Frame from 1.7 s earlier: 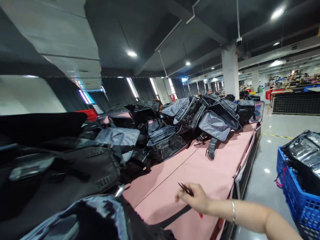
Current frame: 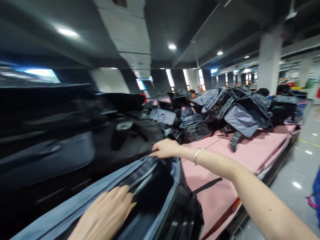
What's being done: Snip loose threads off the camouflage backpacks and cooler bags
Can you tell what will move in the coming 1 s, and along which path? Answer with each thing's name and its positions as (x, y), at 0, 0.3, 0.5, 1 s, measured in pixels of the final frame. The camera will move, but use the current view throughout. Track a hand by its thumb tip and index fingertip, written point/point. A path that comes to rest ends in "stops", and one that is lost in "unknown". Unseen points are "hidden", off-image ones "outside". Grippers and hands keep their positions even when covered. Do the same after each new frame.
camouflage bag with gray lining: (142, 203) outside outside outside
small thread snips: (154, 151) (162, 148) stops
right hand: (150, 156)/(153, 151) (158, 151)/(159, 146) (160, 151)/(164, 150) (161, 151)/(162, 152)

